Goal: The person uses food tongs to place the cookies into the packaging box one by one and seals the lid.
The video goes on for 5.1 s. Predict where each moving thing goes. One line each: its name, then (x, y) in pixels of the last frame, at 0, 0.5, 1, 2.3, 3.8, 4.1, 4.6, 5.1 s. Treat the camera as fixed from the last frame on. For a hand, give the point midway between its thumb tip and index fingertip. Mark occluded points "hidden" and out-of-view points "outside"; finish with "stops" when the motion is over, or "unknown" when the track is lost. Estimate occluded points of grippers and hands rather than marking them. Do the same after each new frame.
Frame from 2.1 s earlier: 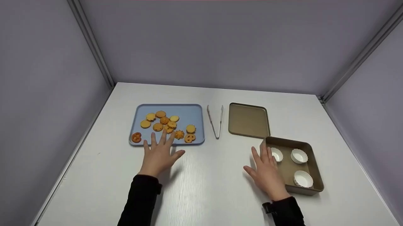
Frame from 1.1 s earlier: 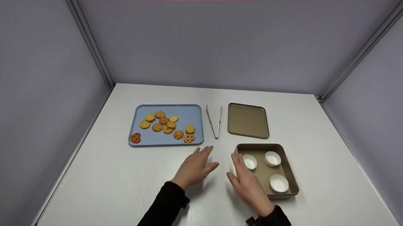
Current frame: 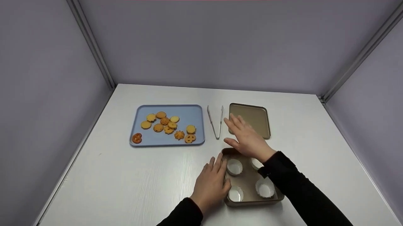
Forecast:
square metal cookie tin: (251, 176) (241, 180) (236, 182) (232, 183) stops
pink food tongs: (216, 123) (216, 123) (216, 123) (226, 132) (227, 134) (229, 134) (229, 132) (227, 126)
left hand: (225, 169) (214, 173) (208, 175) (205, 175) (204, 174) stops
right hand: (224, 129) (218, 134) (216, 141) (233, 145) (234, 140) (236, 140) (230, 135) (229, 129)

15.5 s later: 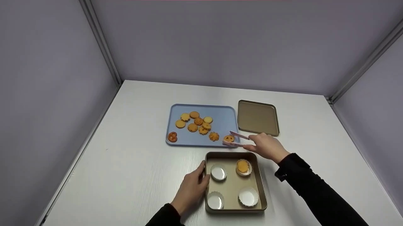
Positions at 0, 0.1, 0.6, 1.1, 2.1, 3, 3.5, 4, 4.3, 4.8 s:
pink food tongs: (244, 141) (244, 141) (245, 141) (246, 142) (253, 151) (240, 172) (240, 168) (242, 166) (243, 166) (244, 145)
golden pretzel-shaped cookie: (229, 139) (229, 139) (230, 138) (230, 137) (229, 143) (218, 170) (219, 166) stops
right hand: (246, 145) (248, 146) (249, 146) (250, 146) (257, 155) (245, 176) (244, 171) (248, 172) (250, 171) (249, 151)

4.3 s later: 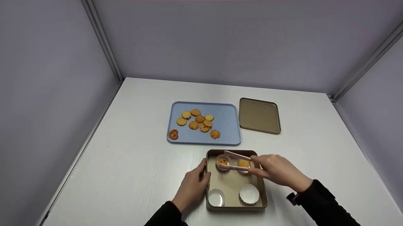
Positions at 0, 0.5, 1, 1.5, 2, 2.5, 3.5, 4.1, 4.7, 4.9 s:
pink food tongs: (244, 163) (245, 143) (236, 136) (230, 135) (230, 134) (232, 135) (248, 133) (267, 147) (275, 179) (277, 187)
orange swirl cookie: (215, 134) (215, 134) (215, 134) (215, 133) (215, 133) (216, 133) (227, 125) (242, 136) (247, 176) (250, 187)
right hand: (251, 169) (250, 149) (240, 141) (233, 140) (233, 139) (235, 139) (251, 135) (273, 151) (281, 182) (283, 192)

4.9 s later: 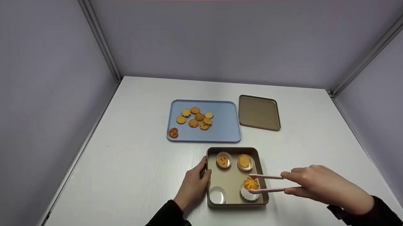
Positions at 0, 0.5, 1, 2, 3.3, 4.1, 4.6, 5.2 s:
pink food tongs: (278, 184) (273, 190) (269, 185) (267, 180) (268, 180) (266, 178) (264, 174) (262, 176)
orange swirl cookie: (251, 184) (251, 192) (247, 186) (243, 182) stops
right hand: (285, 188) (282, 195) (276, 190) (273, 186) (276, 184) (271, 182) (268, 177) (267, 180)

